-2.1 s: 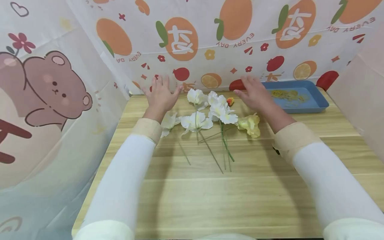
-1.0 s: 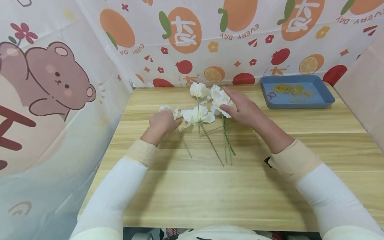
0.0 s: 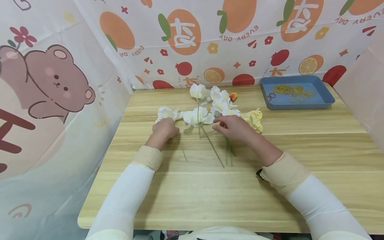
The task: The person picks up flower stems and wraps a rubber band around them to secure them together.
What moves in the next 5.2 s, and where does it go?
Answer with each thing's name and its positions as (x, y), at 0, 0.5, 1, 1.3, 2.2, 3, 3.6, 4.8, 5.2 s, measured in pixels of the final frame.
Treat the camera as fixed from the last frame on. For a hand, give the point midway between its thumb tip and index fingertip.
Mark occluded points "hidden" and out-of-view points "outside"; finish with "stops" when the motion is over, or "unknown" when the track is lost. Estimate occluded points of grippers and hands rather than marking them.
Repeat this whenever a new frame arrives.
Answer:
white artificial flower: (167, 115) (169, 110) (164, 94) (164, 92) (159, 81) (166, 81) (167, 81) (159, 82) (159, 81)
white artificial flower: (199, 93) (199, 93) (199, 93) (199, 93) (199, 93) (199, 93) (197, 93) (195, 69) (187, 69)
left hand: (163, 131) (159, 129) (160, 109) (160, 106) (160, 96) (165, 97) stops
right hand: (203, 125) (205, 127) (204, 128) (205, 128) (192, 127) (189, 130) (191, 132) (193, 127) (191, 132)

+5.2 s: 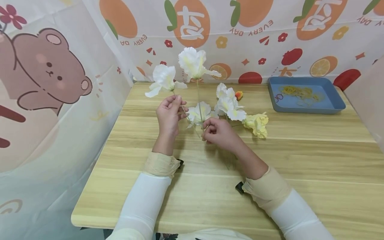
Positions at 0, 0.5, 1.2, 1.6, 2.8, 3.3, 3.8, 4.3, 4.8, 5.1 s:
white artificial flower: (165, 80) (166, 79) (165, 79) (170, 78) (173, 79) (180, 81) (185, 81) (184, 82) (184, 84) (183, 86)
white artificial flower: (194, 65) (194, 62) (185, 71) (186, 73) (191, 76) (194, 77) (202, 79) (201, 78) (201, 80) (200, 81)
left hand: (170, 96) (170, 95) (171, 95) (176, 95) (181, 99) (186, 100) (189, 101) (190, 102) (191, 106) (192, 108)
right hand: (194, 133) (192, 133) (191, 138) (191, 138) (188, 140) (188, 130) (190, 132) (192, 133) (193, 135) (194, 137)

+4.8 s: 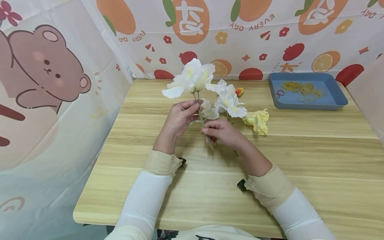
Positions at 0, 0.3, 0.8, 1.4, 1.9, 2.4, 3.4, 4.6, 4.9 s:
white artificial flower: (183, 81) (182, 83) (182, 83) (166, 78) (166, 79) (165, 78) (150, 75) (174, 77) (181, 80)
white artificial flower: (200, 77) (199, 78) (195, 76) (179, 69) (178, 70) (178, 70) (163, 65) (187, 69) (194, 70)
white artificial flower: (209, 111) (209, 111) (209, 111) (209, 111) (209, 111) (197, 113) (208, 81) (203, 81) (208, 79)
left hand: (190, 103) (191, 105) (190, 104) (178, 97) (178, 97) (179, 97) (167, 93) (186, 99) (193, 102)
right hand: (192, 133) (193, 135) (192, 133) (205, 121) (203, 136) (203, 140) (205, 116) (199, 120) (200, 118)

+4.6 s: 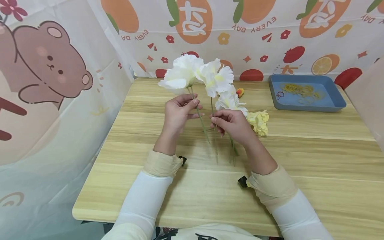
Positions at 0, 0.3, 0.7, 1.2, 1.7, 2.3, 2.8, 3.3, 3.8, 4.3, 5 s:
white artificial flower: (177, 77) (184, 79) (188, 83) (188, 84) (187, 85) (184, 84) (178, 83) (179, 83) (184, 83) (184, 84) (180, 86)
white artificial flower: (190, 69) (197, 70) (200, 69) (200, 72) (200, 72) (197, 70) (192, 69) (192, 69) (195, 70) (196, 70) (193, 72)
left hand: (188, 98) (195, 101) (198, 105) (199, 105) (199, 106) (198, 104) (194, 101) (194, 102) (197, 104) stops
right hand: (201, 119) (202, 118) (201, 117) (200, 120) (199, 122) (197, 120) (194, 127) (194, 129) (197, 131) stops

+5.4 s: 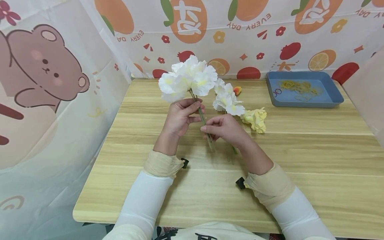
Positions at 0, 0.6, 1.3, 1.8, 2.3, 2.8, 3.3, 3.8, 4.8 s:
white artificial flower: (184, 71) (177, 69) stops
white artificial flower: (201, 77) (192, 74) stops
yellow artificial flower: (254, 119) (254, 119) (254, 119) (254, 119) (254, 119) (259, 120) (262, 124) (269, 125) (252, 80)
right hand: (193, 129) (217, 118) (217, 130) (217, 136) (218, 126) (222, 126) (223, 130) (228, 125) (233, 101)

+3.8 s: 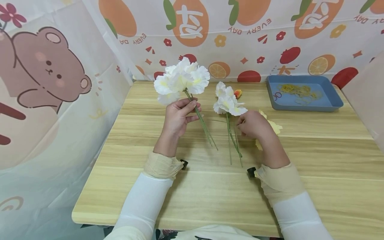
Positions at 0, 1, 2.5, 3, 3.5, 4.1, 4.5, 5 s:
white artificial flower: (168, 85) (168, 85) (182, 89) (185, 90) (186, 92) (188, 94) (189, 95) (182, 94)
white artificial flower: (179, 71) (180, 71) (193, 76) (196, 77) (195, 79) (196, 80) (196, 81) (189, 77)
white artificial flower: (195, 79) (195, 79) (204, 82) (208, 84) (205, 85) (209, 87) (210, 87) (203, 83)
yellow artificial flower: (270, 127) (254, 82) (225, 79) (228, 81) (226, 83) (229, 84) (229, 87) (219, 81)
left hand: (187, 101) (186, 100) (199, 107) (203, 109) (204, 110) (203, 110) (203, 111) (198, 107)
right hand: (229, 127) (234, 104) (209, 113) (203, 114) (203, 114) (203, 115) (202, 116) (199, 118)

